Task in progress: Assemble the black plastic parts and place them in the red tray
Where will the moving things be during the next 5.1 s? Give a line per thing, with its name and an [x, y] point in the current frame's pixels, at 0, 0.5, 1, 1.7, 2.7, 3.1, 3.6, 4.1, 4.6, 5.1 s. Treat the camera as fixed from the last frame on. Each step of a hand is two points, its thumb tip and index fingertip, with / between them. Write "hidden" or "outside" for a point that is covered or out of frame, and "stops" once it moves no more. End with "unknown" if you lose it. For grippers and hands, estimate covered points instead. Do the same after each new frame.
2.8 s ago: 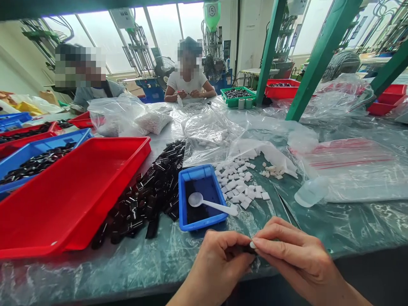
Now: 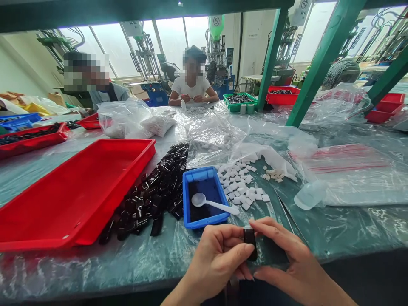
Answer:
black plastic shell: [251, 243] [248, 256] [246, 257] [243, 256] [244, 262] [245, 265] [247, 271] [248, 277] [246, 273] [244, 271]
white square pad: [248, 227] [243, 239] hidden hidden hidden hidden hidden hidden hidden hidden
left hand: [260, 243]/[260, 246] [261, 261]/[248, 243] [257, 267]/[252, 253] [257, 264]/[246, 254] [254, 271]/[247, 256] [252, 275]/[249, 258] [253, 280]/[250, 265] [255, 289]/[252, 271] [249, 285]/[247, 266] [251, 281]/[248, 264]
right hand: [256, 260]/[251, 225] [264, 216]/[255, 203] [254, 178]/[257, 173] [264, 210]/[260, 216] [263, 297]/[267, 279] outside/[269, 285] outside/[262, 274] outside/[264, 277] outside/[257, 281] [255, 297]/[255, 280]

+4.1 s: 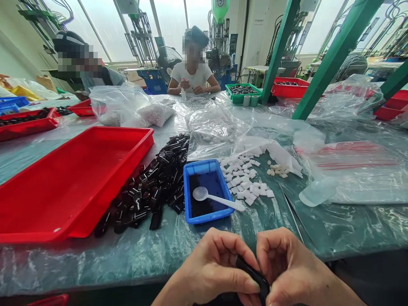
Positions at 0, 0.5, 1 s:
left hand: [264, 290]/[259, 270] [258, 286]/[253, 265] [260, 282]/[254, 262]
right hand: outside/[270, 274] outside/[263, 279] [262, 298]/[261, 277]

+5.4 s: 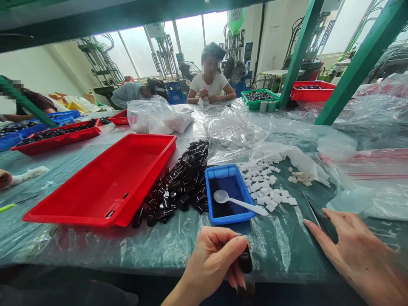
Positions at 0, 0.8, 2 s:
black plastic shell: [245, 259] [253, 264] [231, 251]
metal tweezers: [315, 216] [323, 216] [314, 228]
left hand: [250, 235]/[250, 258] [259, 238]/[256, 262] [239, 253]/[238, 262]
right hand: [314, 220]/[317, 216] [321, 221]/[320, 209] [257, 212]/[246, 208]

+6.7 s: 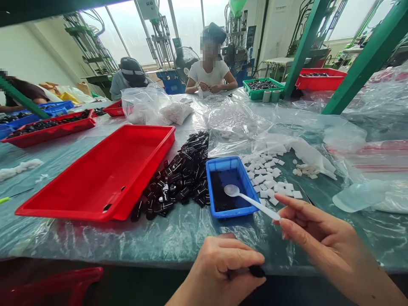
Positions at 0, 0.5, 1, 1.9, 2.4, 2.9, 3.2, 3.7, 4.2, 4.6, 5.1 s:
black plastic shell: [256, 271] [263, 265] [264, 261] [265, 256] [278, 263] [278, 260] [280, 264] [279, 261] [274, 257] stops
white square pad: [297, 195] [297, 195] [297, 195] [297, 195] [297, 195] [299, 194] [303, 202] [299, 248] [283, 253] stops
left hand: [268, 277]/[273, 270] [272, 268]/[278, 264] [270, 263]/[274, 258] [264, 259]/[275, 255] [277, 262]/[292, 261] [278, 258]/[292, 260] [279, 260]/[293, 262] [280, 262]/[295, 264] [285, 257]/[295, 267] [284, 257]/[295, 267] [279, 257]/[291, 260]
right hand: [284, 218]/[274, 197] [308, 231]/[296, 212] [318, 223]/[307, 208] [324, 231]/[314, 213] [310, 192]/[301, 183] [302, 190]/[300, 194] [308, 202]/[307, 204] [308, 254]/[306, 252] [302, 265]/[283, 257] [295, 262]/[280, 255] [298, 264]/[284, 263]

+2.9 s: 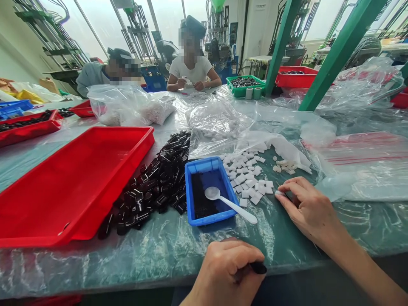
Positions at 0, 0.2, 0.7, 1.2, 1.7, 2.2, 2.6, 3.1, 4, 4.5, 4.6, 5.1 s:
black plastic shell: [258, 268] [259, 272] [259, 268] [254, 264] [253, 262] [253, 262] [251, 259] [256, 258] stops
white square pad: [279, 194] [281, 203] [276, 255] [261, 261] [260, 262] [260, 262] [257, 259] [258, 257] [261, 258] stops
translucent squeeze bottle: [333, 187] [333, 187] [333, 187] [333, 187] [333, 187] [333, 187] [333, 187] [330, 187] [285, 241] [285, 240] [286, 239] [292, 237]
left hand: [257, 265]/[271, 266] [259, 268]/[271, 268] [260, 269]/[274, 270] [264, 263]/[274, 272] [263, 263]/[274, 272] [259, 263]/[270, 265] [260, 261]/[266, 264] [257, 263]/[265, 262] [260, 266]/[267, 279] [259, 266]/[267, 284] [260, 266]/[270, 281] [262, 266]/[272, 269]
right hand: [280, 190]/[279, 194] [286, 202]/[285, 204] [284, 259]/[281, 260] [279, 272]/[259, 269] [273, 269]/[256, 266] [277, 270]/[262, 273] [271, 268]/[258, 273] [317, 186]/[323, 175] [301, 252]/[265, 233] [294, 273]/[264, 233] [295, 274]/[265, 234] [306, 244]/[271, 235]

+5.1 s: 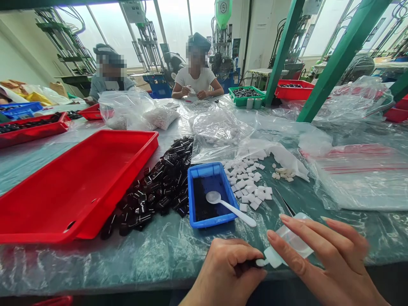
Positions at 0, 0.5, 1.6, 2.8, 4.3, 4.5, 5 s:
left hand: [261, 270]/[271, 273] [257, 271]/[267, 286] [257, 272]/[261, 288] [260, 271]/[268, 281] [259, 273]/[269, 284] [259, 271]/[268, 279] [260, 271]/[270, 274]
right hand: [303, 248]/[270, 238] [292, 259]/[263, 237] [286, 248]/[265, 238] [285, 244]/[265, 238] [286, 245]/[267, 239] [286, 245]/[266, 239] [291, 242]/[267, 233]

